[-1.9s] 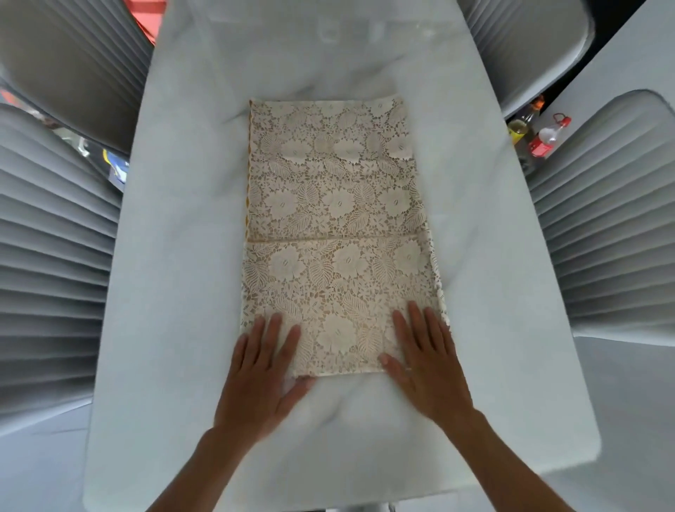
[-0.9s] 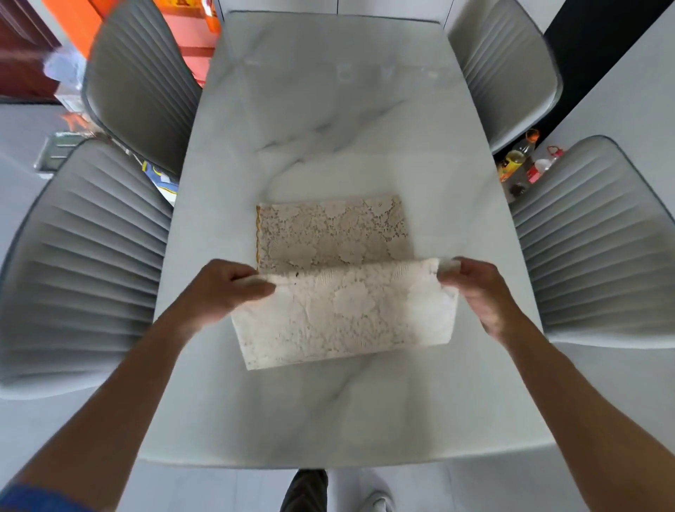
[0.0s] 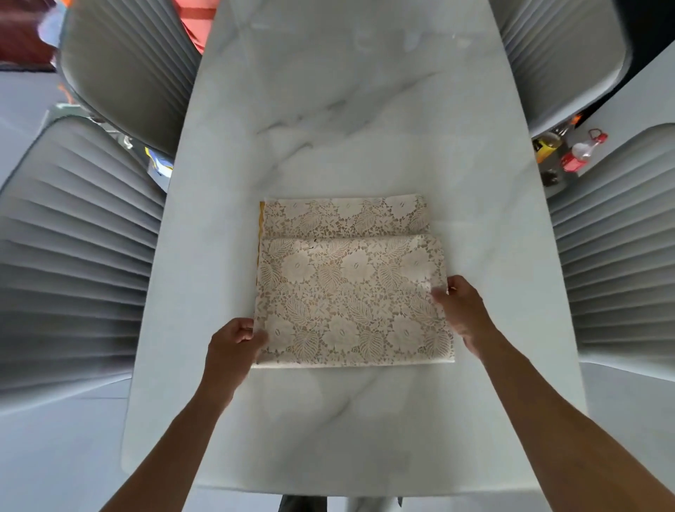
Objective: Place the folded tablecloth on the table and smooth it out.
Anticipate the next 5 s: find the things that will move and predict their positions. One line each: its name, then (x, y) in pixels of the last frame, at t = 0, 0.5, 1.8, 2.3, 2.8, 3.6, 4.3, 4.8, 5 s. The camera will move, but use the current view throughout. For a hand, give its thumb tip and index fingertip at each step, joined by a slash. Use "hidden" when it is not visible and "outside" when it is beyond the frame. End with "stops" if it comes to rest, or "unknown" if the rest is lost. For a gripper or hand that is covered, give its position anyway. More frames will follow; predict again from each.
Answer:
cream lace tablecloth: (351, 285) (368, 279) (348, 255) (347, 294) (352, 292) (350, 272) (350, 273) (353, 286) (358, 305)
left hand: (268, 337)/(264, 332) (279, 313)/(276, 311) (267, 339)/(264, 317) (265, 349)/(262, 331) (286, 327)/(277, 309) (282, 294)/(268, 279) (314, 394)/(302, 352) (278, 387)/(269, 388) (276, 417)/(272, 394)
right hand: (434, 290)/(434, 289) (445, 301)/(452, 288) (433, 328)/(436, 313) (440, 341)/(442, 312) (433, 311)/(435, 299) (436, 270)/(444, 258) (424, 378)/(436, 344) (459, 369)/(463, 361) (477, 387)/(467, 372)

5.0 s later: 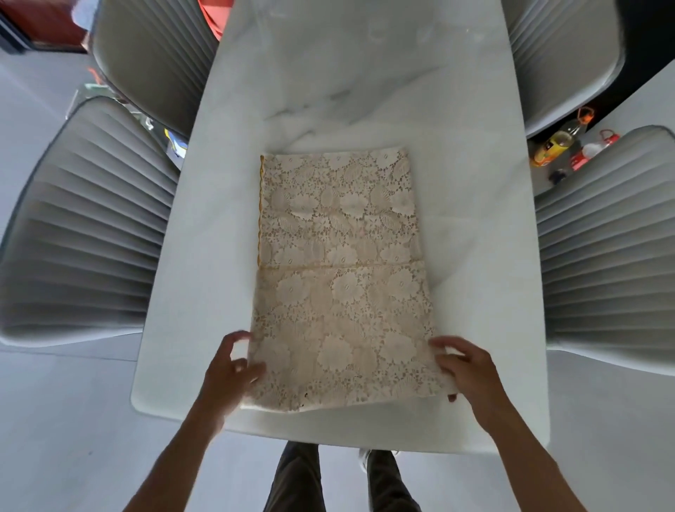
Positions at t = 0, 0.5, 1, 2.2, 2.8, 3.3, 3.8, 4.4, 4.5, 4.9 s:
cream lace tablecloth: (341, 280) (335, 236) (334, 219) (342, 235) (408, 249) (548, 119) (406, 272) stops
left hand: (262, 371)/(259, 351) (241, 240)/(242, 235) (266, 216)/(256, 218) (266, 270)/(262, 270) (379, 199)/(383, 179) (412, 112)/(453, 92) (339, 351)/(348, 324) (350, 281)/(350, 284) (349, 282)/(349, 289) (354, 281)/(346, 267)
right hand: (441, 359)/(433, 345) (429, 220)/(426, 218) (400, 203)/(405, 206) (408, 251)/(417, 254) (451, 235)/(494, 218) (646, 146)/(658, 126) (467, 381)/(453, 363) (424, 295)/(433, 265) (443, 304)/(454, 275) (421, 275)/(436, 249)

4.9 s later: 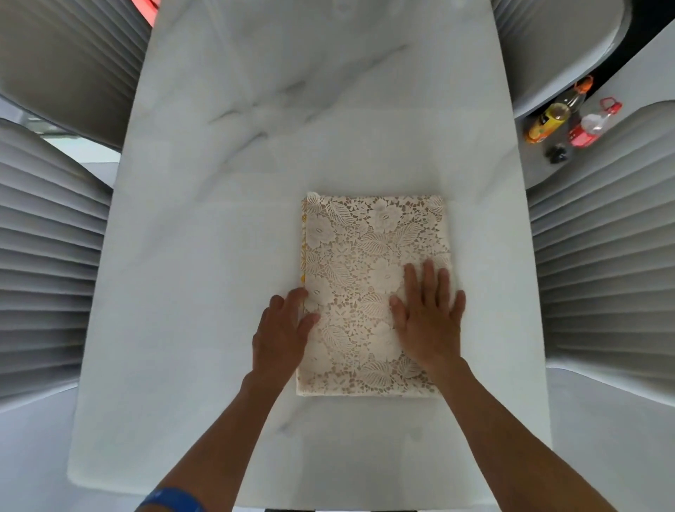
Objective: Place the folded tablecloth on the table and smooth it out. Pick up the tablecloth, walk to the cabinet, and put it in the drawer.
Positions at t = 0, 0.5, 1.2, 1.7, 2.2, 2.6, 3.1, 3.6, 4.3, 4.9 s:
cream lace tablecloth: (373, 292) (378, 293) (366, 315) (363, 300) (362, 263) (362, 263) (360, 261) (359, 265) (332, 346) outside
left hand: (316, 313)/(306, 295) (311, 288)/(303, 286) (290, 382)/(301, 323) (289, 331)/(291, 327) (289, 270)/(281, 293) (285, 264)/(277, 276) (344, 258)/(327, 222) (316, 273)/(298, 245) (241, 369)/(242, 329) outside
right hand: (396, 298)/(412, 264) (447, 300)/(447, 293) (444, 374)/(414, 330) (426, 332)/(425, 327) (436, 260)/(440, 278) (445, 262)/(448, 263) (380, 242)/(396, 212) (393, 249)/(427, 218) (426, 327)/(413, 309) outside/(259, 482)

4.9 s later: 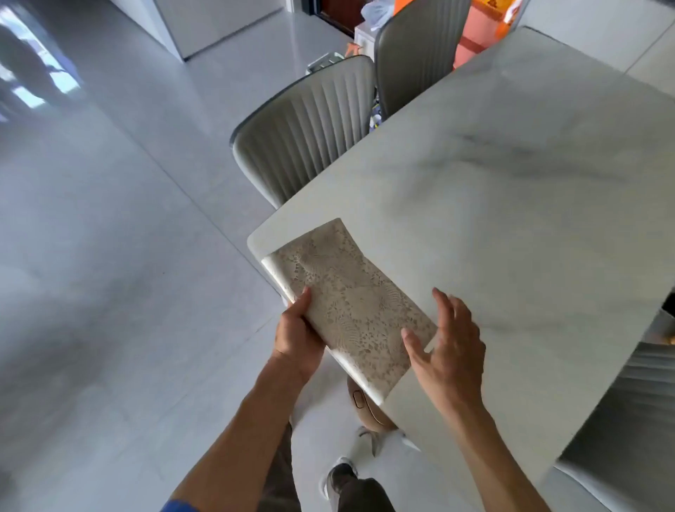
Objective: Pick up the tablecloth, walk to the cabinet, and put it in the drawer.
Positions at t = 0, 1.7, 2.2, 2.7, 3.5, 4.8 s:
cream lace tablecloth: (348, 304) hidden hidden outside outside outside

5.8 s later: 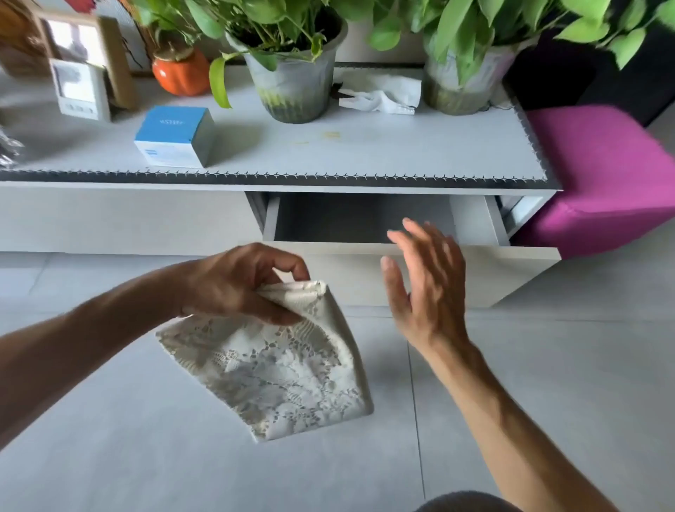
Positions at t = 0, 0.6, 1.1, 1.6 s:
cream lace tablecloth: (283, 361) (317, 274) (383, 274) (377, 281)
left hand: (296, 323)/(303, 300) (253, 207)/(263, 201) (302, 288)/(321, 237) (310, 282)/(324, 249)
right hand: (396, 255)/(396, 239) (442, 246)/(412, 285) (450, 273)/(443, 245) (450, 285)/(427, 263)

